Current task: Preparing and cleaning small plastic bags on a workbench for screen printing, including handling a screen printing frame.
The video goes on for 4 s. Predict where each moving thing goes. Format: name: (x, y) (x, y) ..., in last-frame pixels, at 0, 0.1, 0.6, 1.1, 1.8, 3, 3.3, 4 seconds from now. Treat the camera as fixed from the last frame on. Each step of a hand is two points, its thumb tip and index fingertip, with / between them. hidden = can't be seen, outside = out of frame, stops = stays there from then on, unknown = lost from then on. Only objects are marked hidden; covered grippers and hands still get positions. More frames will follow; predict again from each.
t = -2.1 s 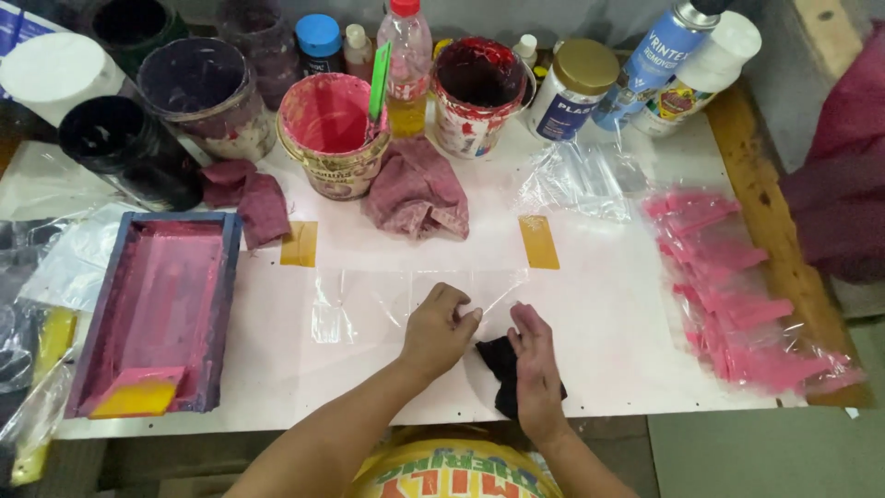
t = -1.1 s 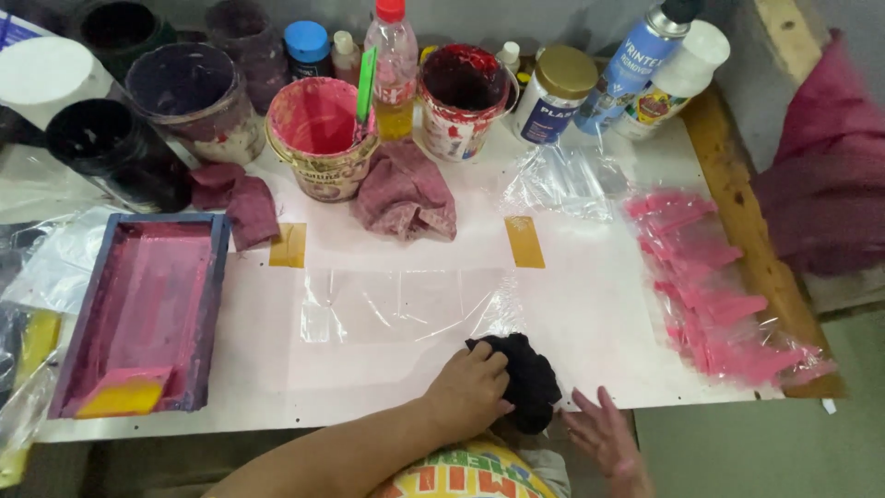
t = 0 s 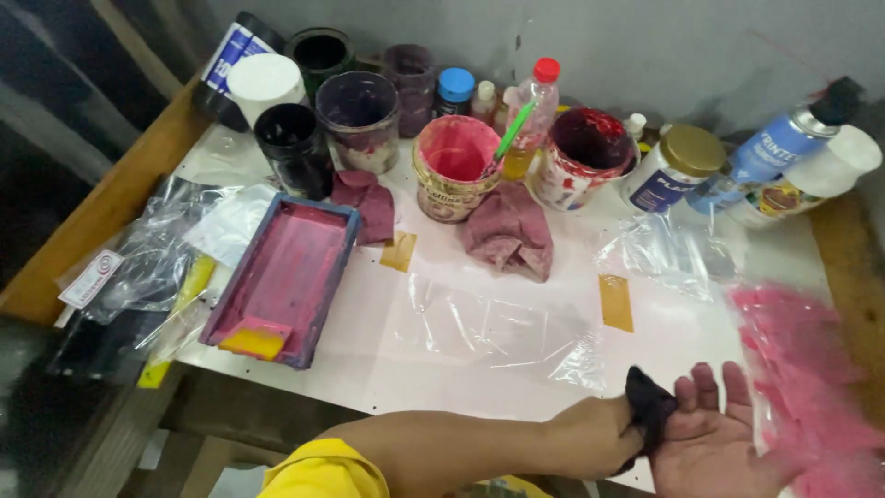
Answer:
black cloth: (644, 411) (662, 442) (615, 313) (618, 208) stops
clear plastic bag: (498, 335) (498, 335) (498, 335) (498, 335) (498, 335) (503, 329) (513, 325) (507, 330)
left hand: (644, 437)/(636, 424) (642, 458)/(630, 443) (557, 325)/(551, 315) (550, 282)/(545, 271) (515, 273)/(530, 259) (435, 340)/(428, 309) (441, 339)/(434, 306) (464, 340)/(456, 308)
right hand: (808, 461)/(727, 371) (814, 444)/(740, 361) (612, 311)/(634, 285) (648, 193)/(654, 195) (644, 333)/(638, 321) (608, 374)/(621, 360) (606, 369)/(621, 348) (548, 413)/(584, 372)

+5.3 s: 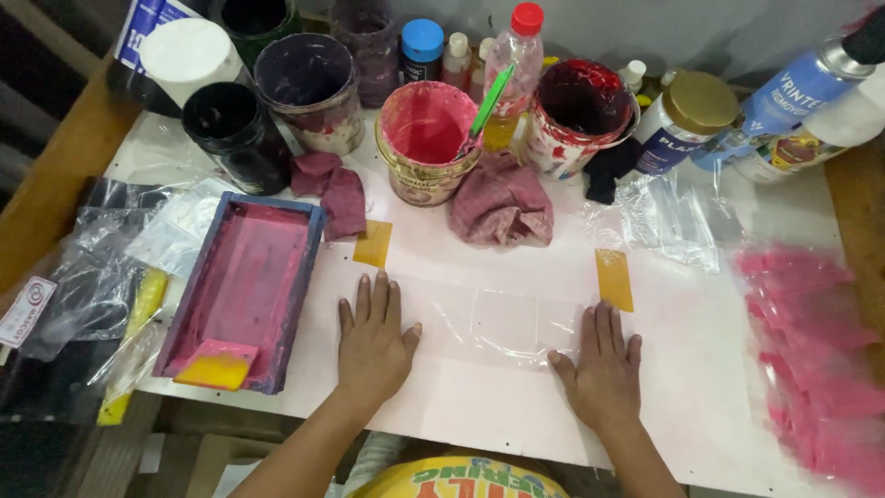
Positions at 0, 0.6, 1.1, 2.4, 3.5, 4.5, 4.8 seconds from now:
left hand: (419, 326)/(394, 282) (438, 350)/(425, 299) (473, 385)/(470, 329) (451, 378)/(428, 332) (445, 327)/(423, 282) stops
right hand: (554, 351)/(592, 309) (535, 409)/(540, 351) (521, 414)/(527, 361) (547, 404)/(562, 368) (501, 356)/(537, 307) (572, 354)/(611, 318) (510, 341)/(543, 291)

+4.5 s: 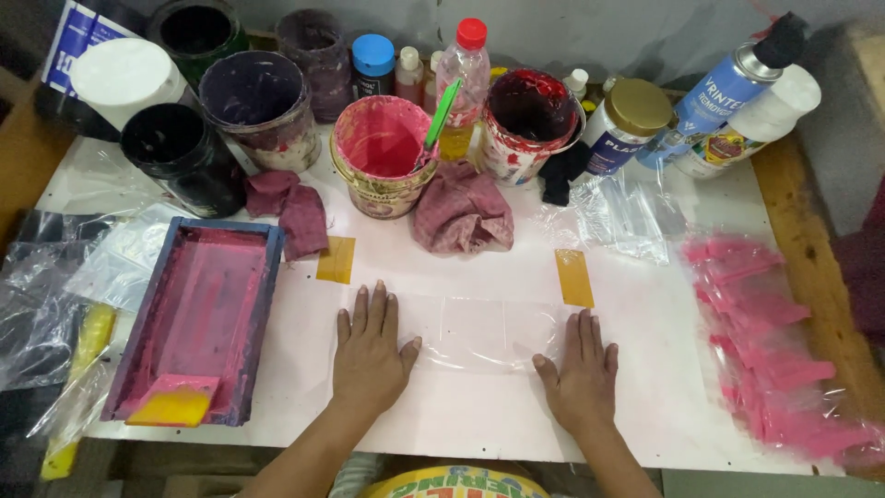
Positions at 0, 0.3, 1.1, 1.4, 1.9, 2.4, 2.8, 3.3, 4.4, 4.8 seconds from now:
clear plastic bag: (459, 333) (450, 331) (460, 335) (462, 334) (462, 335) (459, 335) (456, 338) (459, 336) (465, 314) (466, 333)
left hand: (415, 340)/(392, 297) (414, 339)/(391, 296) (416, 347)/(382, 300) (401, 351)/(362, 306) (379, 327)/(352, 296) (367, 324)/(348, 292) (356, 311)/(352, 285) (360, 309)/(354, 307) (359, 308)/(348, 287) (365, 307)/(352, 289)
right hand: (542, 356)/(577, 317) (482, 349)/(510, 297) (518, 345)/(546, 300) (527, 343)/(555, 300) (573, 340)/(590, 316) (572, 330)/(572, 318) (566, 326)/(561, 309) (563, 325)/(565, 327) (577, 325)/(587, 308) (568, 323)/(583, 305)

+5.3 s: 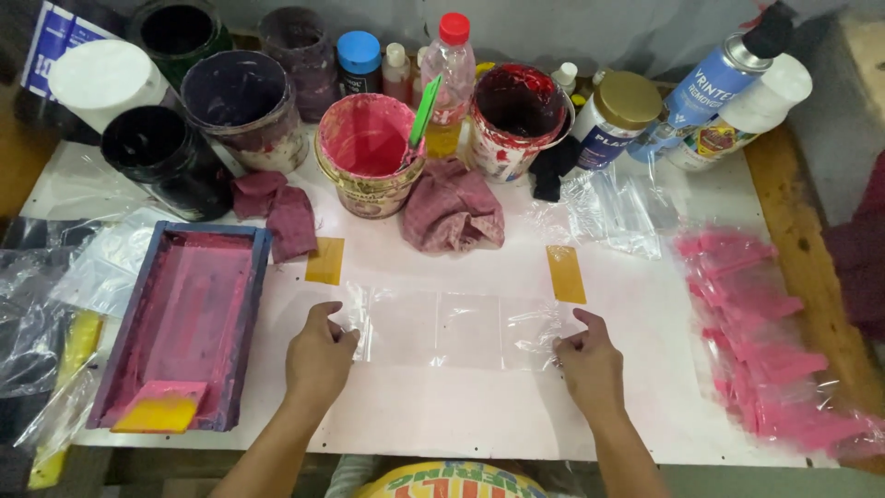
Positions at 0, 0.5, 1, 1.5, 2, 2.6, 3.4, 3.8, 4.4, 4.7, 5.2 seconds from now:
left hand: (350, 332)/(338, 308) (347, 332)/(335, 308) (344, 332)/(334, 310) (341, 338)/(334, 316) (340, 333)/(333, 312) (341, 330)/(334, 308) (337, 332)/(327, 311) (415, 342)/(399, 304) (408, 345)/(391, 308) (427, 359)/(415, 315) (422, 360)/(393, 311)
right hand: (562, 341)/(577, 314) (568, 343)/(580, 318) (568, 342)/(579, 318) (566, 346)/(579, 323) (569, 348)/(577, 327) (571, 344)/(579, 329) (534, 348)/(542, 318) (512, 349)/(531, 313) (520, 337)/(548, 301) (514, 363)/(531, 312) (521, 375)/(545, 328)

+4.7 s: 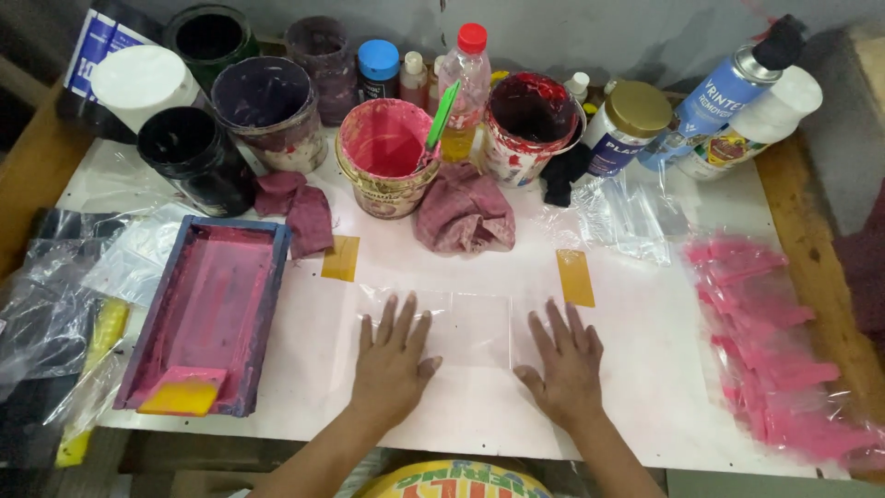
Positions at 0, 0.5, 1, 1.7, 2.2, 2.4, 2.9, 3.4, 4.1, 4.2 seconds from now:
left hand: (436, 356)/(426, 312) (431, 356)/(405, 308) (507, 376)/(491, 322) (364, 295)/(355, 284) (371, 289)/(359, 292) (364, 299)/(362, 309) (359, 300)/(357, 310) (396, 297)/(382, 273) (449, 297)/(459, 292) (443, 297)/(458, 289)
right hand: (522, 362)/(540, 313) (528, 376)/(553, 329) (544, 371)/(551, 332) stops

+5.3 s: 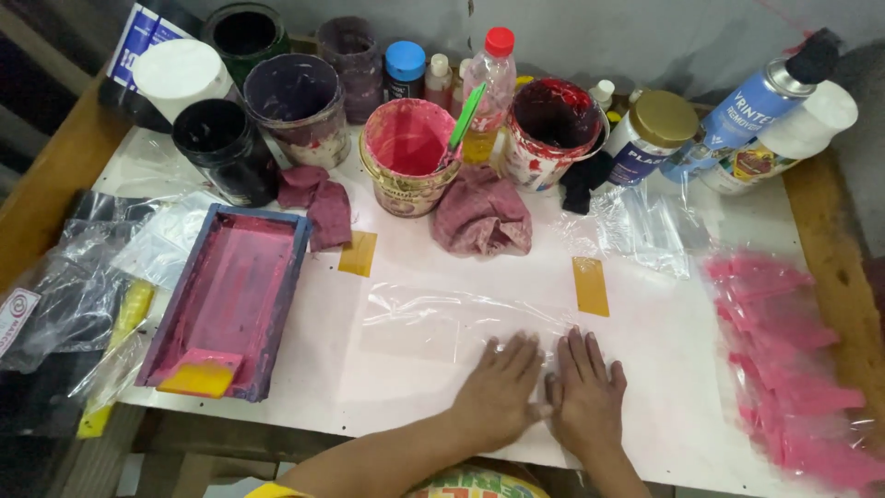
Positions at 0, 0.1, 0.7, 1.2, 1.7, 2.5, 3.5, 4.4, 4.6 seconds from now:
left hand: (547, 403)/(537, 346) (576, 419)/(557, 354) (497, 382)/(470, 323) (493, 396)/(474, 340) (528, 393)/(509, 333) (591, 376)/(567, 307) (429, 285)/(388, 244) (551, 335)/(518, 274) (499, 309)/(470, 258)
right hand: (553, 377)/(563, 338) (555, 378)/(564, 338) (555, 376)/(563, 338) (555, 377)/(562, 340) (569, 368)/(579, 332) (571, 341)/(561, 315) stops

